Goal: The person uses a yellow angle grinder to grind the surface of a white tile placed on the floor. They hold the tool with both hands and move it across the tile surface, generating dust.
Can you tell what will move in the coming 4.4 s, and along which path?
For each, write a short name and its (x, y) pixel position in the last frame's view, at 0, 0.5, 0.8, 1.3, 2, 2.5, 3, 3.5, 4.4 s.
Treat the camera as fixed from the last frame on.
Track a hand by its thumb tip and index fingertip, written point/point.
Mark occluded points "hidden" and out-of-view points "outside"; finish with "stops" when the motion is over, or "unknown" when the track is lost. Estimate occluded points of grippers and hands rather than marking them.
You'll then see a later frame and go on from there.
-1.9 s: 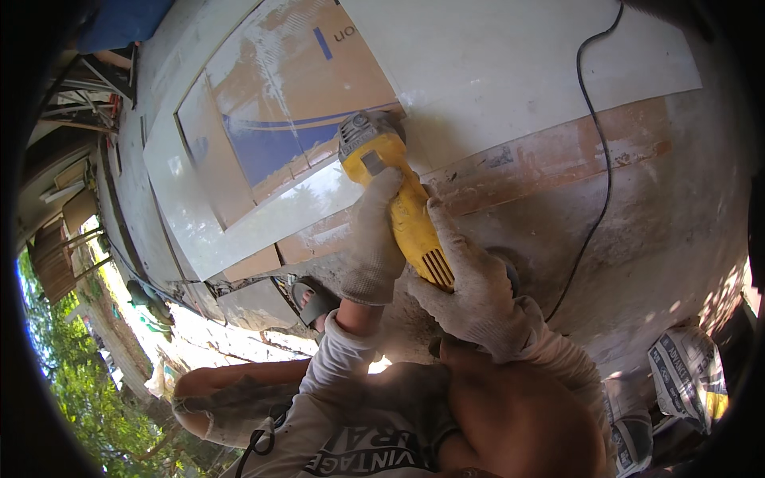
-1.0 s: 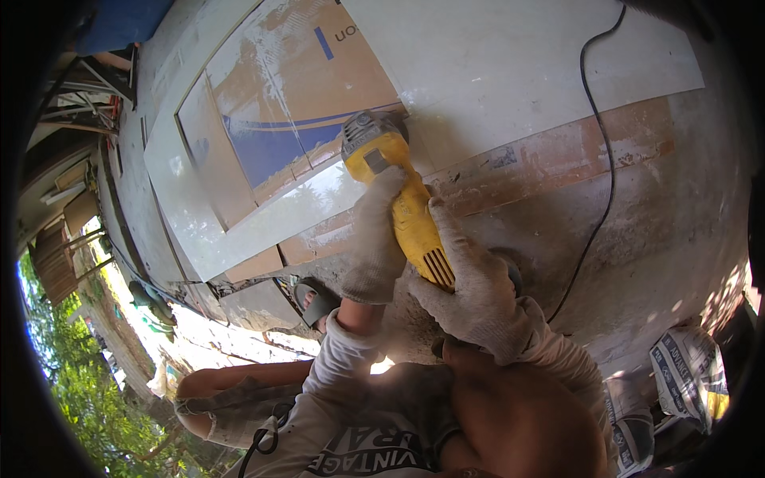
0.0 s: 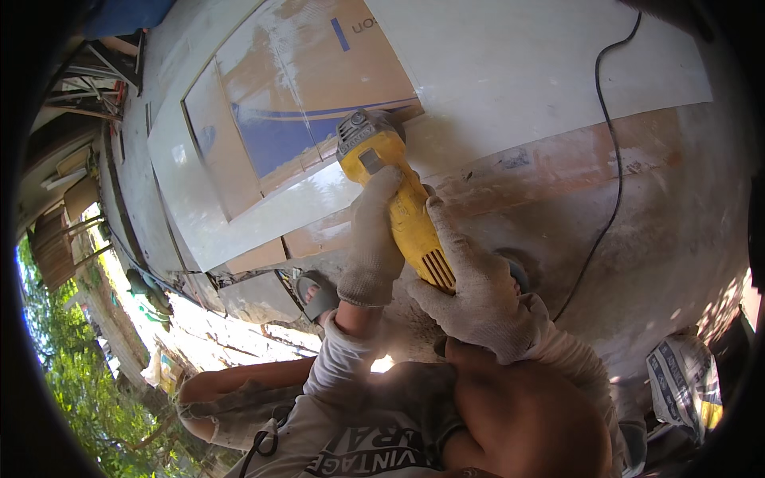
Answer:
yellow angle grinder: (394, 191) (403, 188) (378, 198) (206, 277) (134, 307) (138, 315) (146, 331) (154, 339) (152, 327)
left hand: (387, 174)/(406, 177) (395, 166)/(415, 172) (368, 179)/(389, 184) (176, 271)/(216, 233) (111, 313)/(135, 260) (116, 325)/(132, 276) (136, 309)/(153, 264) (150, 296)/(175, 253) (120, 305)/(141, 267)
right hand: (411, 282)/(437, 199) (419, 278)/(449, 195) (402, 279)/(418, 200) (299, 370)/(247, 271) (183, 383)/(185, 299) (194, 397)/(208, 323) (361, 385)/(350, 328) (347, 398)/(340, 347) (350, 387)/(345, 348)

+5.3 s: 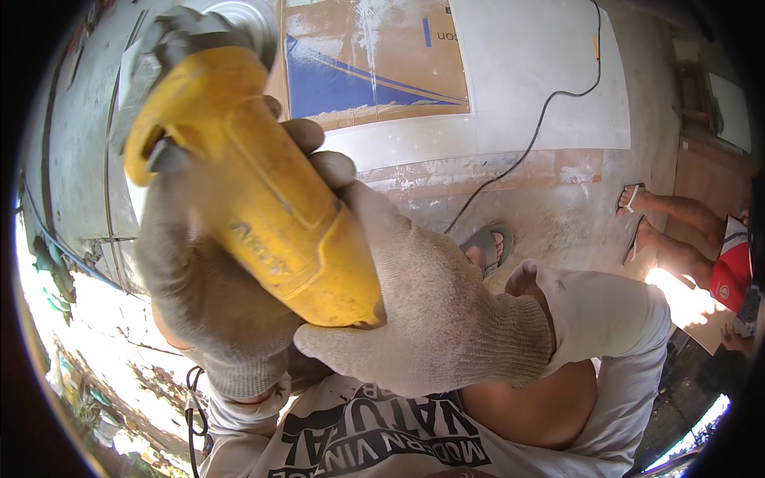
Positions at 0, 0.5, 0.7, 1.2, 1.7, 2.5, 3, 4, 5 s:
yellow angle grinder: (251, 179) (412, 173) (442, 172) (455, 176) (448, 168) (413, 176) (395, 184) (370, 167) hidden
left hand: (151, 196)/(270, 109) (396, 148)/(423, 153) (439, 159)/(458, 164) (468, 177)/(475, 177) (458, 174)/(470, 170) (410, 179)/(435, 174) (384, 174)/(408, 175) (391, 170)/(383, 154) unknown
right hand: (310, 323)/(336, 166) (408, 248)/(418, 210) (438, 254)/(446, 211) (460, 270)/(462, 229) (454, 269)/(457, 226) (425, 276)/(440, 215) (406, 272)/(421, 219) (511, 218)/(501, 219) (561, 454)/(555, 447)

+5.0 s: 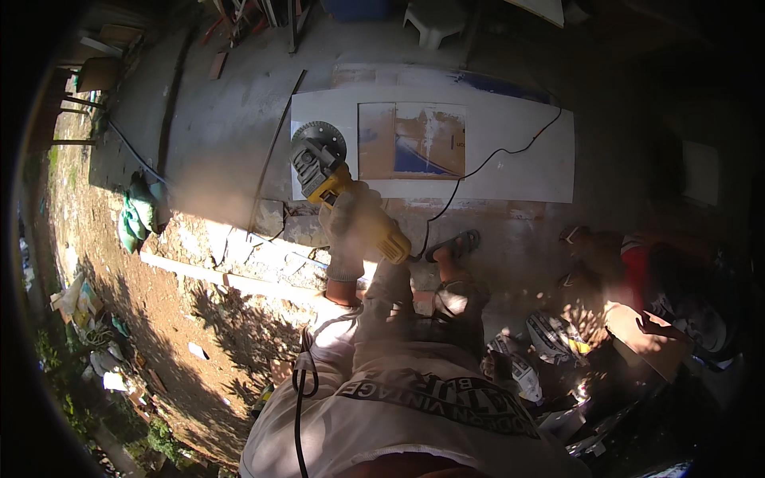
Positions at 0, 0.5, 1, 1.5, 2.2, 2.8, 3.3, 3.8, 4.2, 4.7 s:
yellow angle grinder: (341, 194) (280, 228) (416, 242) (503, 277) (442, 287) (433, 225) (490, 222) (580, 245) (642, 263) (651, 256)
black power cord: (484, 164) (484, 164) (484, 164) (535, 190) (574, 208) (511, 157) (511, 157) (511, 157) (511, 157) (530, 172)
left hand: (340, 197)/(352, 175) (265, 223)/(282, 202) (417, 267)/(435, 241) (490, 275)/(505, 244) (406, 292)/(417, 262) (406, 223)/(421, 194) (468, 216)/(476, 188) (571, 247)/(566, 221) (645, 286)/(638, 242) (651, 273)/(643, 230)
right hand: (491, 348)/(489, 346) (487, 348)/(489, 344) (407, 314)/(437, 251) (522, 335)/(528, 303) (630, 202)/(631, 184) (563, 477)/outside (605, 453)/(591, 454) (650, 216)/(643, 200) (618, 204)/(602, 214) (597, 209)/(583, 219)

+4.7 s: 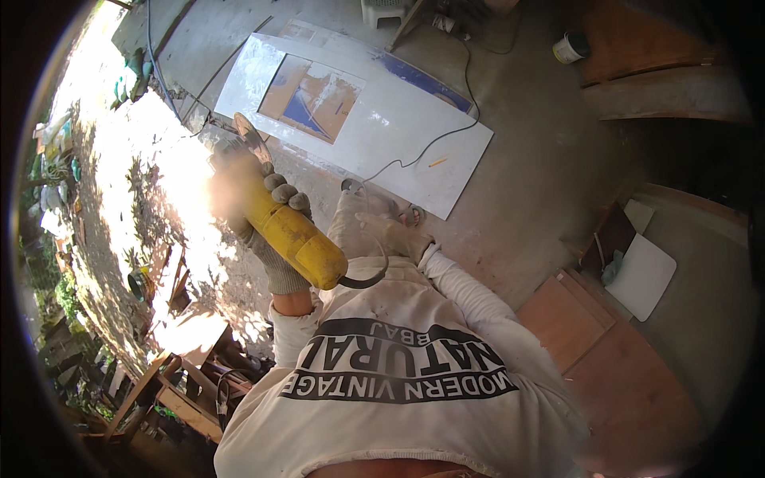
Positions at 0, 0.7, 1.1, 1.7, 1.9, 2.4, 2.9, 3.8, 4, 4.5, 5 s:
yellow angle grinder: (275, 215) (252, 163) (292, 169) (369, 102) (377, 105) (370, 119) (367, 116) (347, 124) (345, 122) (333, 126) (351, 116)
black power cord: (400, 164) (553, 178) (557, 182) (543, 83) (373, 89) stops
left hand: (225, 210)/(258, 169) (220, 165)/(243, 137) (272, 163)/(291, 151) (354, 97)/(365, 97) (364, 98)/(371, 101) (362, 115)/(372, 114) (357, 113)/(367, 110) (345, 119)/(355, 117) (344, 117)/(353, 116) (332, 121)/(342, 118) (344, 110)/(356, 108)
right hand: (387, 200)/(371, 205) (688, 125)/(678, 111) (680, 124)/(672, 120) (490, 25)/(491, 10) (404, 99)/(392, 87) (385, 132)/(382, 117) (380, 131)/(382, 111) (358, 141)/(356, 122) (356, 142)/(355, 124) (347, 145)/(347, 124) (361, 135)/(362, 115)

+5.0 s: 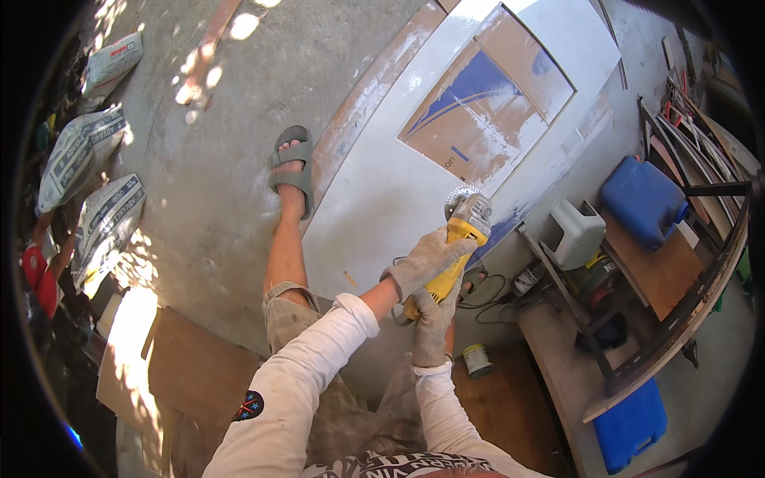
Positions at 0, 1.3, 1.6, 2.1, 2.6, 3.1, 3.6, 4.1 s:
yellow angle grinder: (454, 245) (447, 229) (448, 233) (435, 234) (439, 253) (429, 242) (430, 228) (447, 239)
left hand: (473, 244)/(466, 241) (456, 230)/(453, 229) (457, 226)/(456, 227) (438, 227)/(439, 229) (443, 244)/(439, 247) (435, 237)/(432, 236) (438, 216)/(433, 220) (461, 256)/(453, 241)
right hand: (418, 286)/(450, 262) (410, 277)/(449, 250) (412, 277)/(452, 252) (406, 282)/(446, 255) (422, 297)/(450, 268) (408, 285)/(436, 259) (402, 276)/(432, 247) (414, 290)/(442, 259)

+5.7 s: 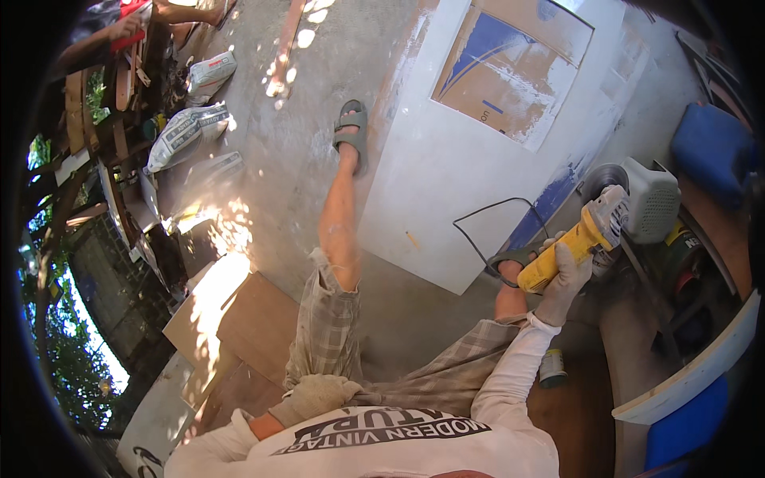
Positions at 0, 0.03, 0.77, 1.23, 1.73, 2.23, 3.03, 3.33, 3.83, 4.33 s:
yellow angle grinder: (580, 237) (580, 235) (548, 221) (488, 167) (438, 137) (431, 129) (432, 130) (433, 132) (437, 131) (444, 134)
left hand: (358, 398)/(358, 385) (359, 409)/(360, 392) (349, 81)/(328, 63) (342, 66)/(320, 55) (351, 49)/(328, 43) stops
right hand: (559, 242)/(570, 228) (561, 240)/(572, 226) (544, 222)/(554, 213) (474, 169)/(485, 172) (422, 138)/(437, 139) (417, 129)/(431, 130) (419, 130)/(432, 131) (420, 130)/(433, 133) (425, 130)/(437, 131) (432, 132)/(444, 135)

